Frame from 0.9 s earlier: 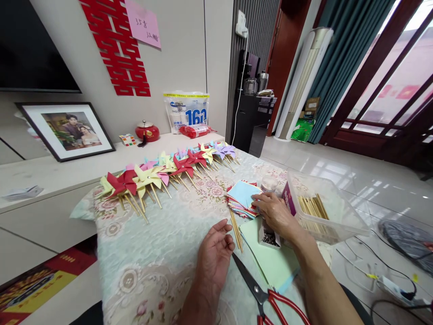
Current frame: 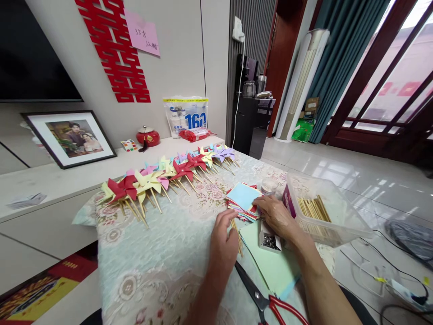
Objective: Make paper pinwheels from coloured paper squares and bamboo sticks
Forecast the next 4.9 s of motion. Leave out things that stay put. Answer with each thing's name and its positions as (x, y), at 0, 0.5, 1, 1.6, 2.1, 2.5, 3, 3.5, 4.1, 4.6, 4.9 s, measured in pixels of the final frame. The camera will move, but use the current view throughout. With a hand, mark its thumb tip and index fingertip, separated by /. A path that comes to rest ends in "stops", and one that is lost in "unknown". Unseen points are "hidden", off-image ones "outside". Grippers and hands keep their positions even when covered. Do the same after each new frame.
light blue paper square: (244, 196) (247, 196) (246, 194) (241, 186) (218, 214) (224, 226) (224, 230) (226, 230) (222, 228) (213, 241) (210, 253)
left hand: (233, 231)/(239, 215) (249, 209)/(243, 198) (246, 206)/(242, 200) (231, 191)/(235, 189) (212, 221)/(210, 223) (213, 235)/(213, 235) (217, 239)/(215, 231) (218, 237)/(209, 225) (190, 240)/(189, 225) (213, 244)/(212, 240) (204, 259)/(205, 256)
right hand: (263, 207)/(251, 205) (264, 210)/(251, 210) (262, 208)/(250, 208) (262, 208)/(251, 209) (260, 203)/(251, 199) (235, 217)/(231, 200) (230, 225)/(227, 212) (227, 230)/(224, 216) (231, 222)/(226, 209) (225, 237)/(214, 226) (224, 250)/(214, 254)

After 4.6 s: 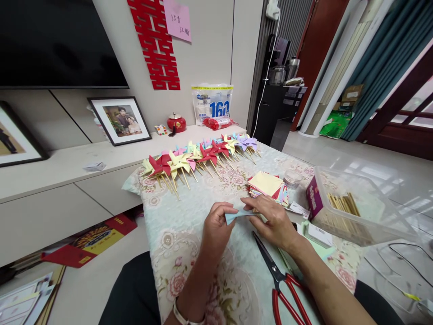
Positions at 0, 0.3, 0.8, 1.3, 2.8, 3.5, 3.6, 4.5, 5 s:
light blue paper square: (238, 215) (233, 225) (229, 237) (227, 235) (222, 237) (222, 239) (223, 239) (224, 238) (224, 227)
left hand: (238, 218)/(236, 214) (228, 229)/(229, 227) (230, 256)/(229, 240) (217, 241)/(219, 233) (238, 273)/(236, 248) (239, 276)/(236, 251) (240, 275)/(237, 252) (239, 293)/(246, 266) (239, 256)/(236, 241)
right hand: (249, 213)/(241, 202) (247, 225)/(238, 227) (240, 239)/(235, 242) (243, 236)/(229, 229) (244, 240)/(233, 248) (244, 242)/(232, 247) (243, 240)/(232, 244) (246, 233)/(233, 225) (244, 230)/(234, 224)

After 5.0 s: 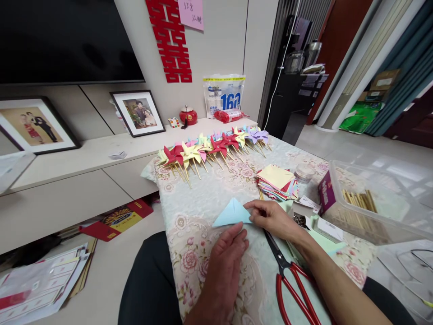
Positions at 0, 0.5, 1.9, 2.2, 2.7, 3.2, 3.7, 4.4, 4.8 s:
light blue paper square: (233, 214) (236, 210) (248, 226) stops
left hand: (246, 239)/(244, 227) (241, 218)/(237, 213) (246, 219)/(245, 219) (239, 225)/(244, 223) (239, 219)/(242, 217) (241, 217)/(243, 222) (246, 221)/(245, 225) (246, 229)/(245, 217) (246, 230)/(247, 222)
right hand: (252, 218)/(242, 212) (250, 206)/(247, 194) (250, 216)/(246, 214) (254, 202)/(245, 200) (247, 219)/(242, 205) (246, 212)/(244, 217) (245, 221)/(249, 223) (247, 221)/(250, 224) (247, 218)/(251, 223)

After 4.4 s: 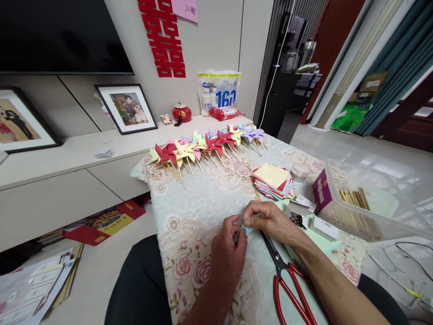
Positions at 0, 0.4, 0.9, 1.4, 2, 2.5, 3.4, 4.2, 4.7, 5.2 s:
light blue paper square: (243, 229) (243, 227) (244, 226) (242, 223) (233, 230) (227, 233) (226, 237) stops
red-handled scissors: (280, 265) (280, 265) (280, 265) (280, 265) (280, 265) (280, 265) (280, 269) (296, 283) (278, 271) (286, 276)
left hand: (242, 231)/(241, 219) (242, 232)/(243, 223) (242, 231)/(244, 227) (241, 228)/(242, 232) (226, 236)/(231, 233) (235, 271)/(238, 246) (233, 272)/(240, 251) (224, 284)/(245, 271) unknown
right hand: (244, 222)/(246, 226) (243, 219)/(248, 224) (246, 217)/(249, 222) (246, 216)/(250, 221) (248, 212)/(246, 213) (241, 233)/(242, 235) (285, 283)/(278, 273) outside/(306, 308) outside/(291, 294) outside/(302, 320)

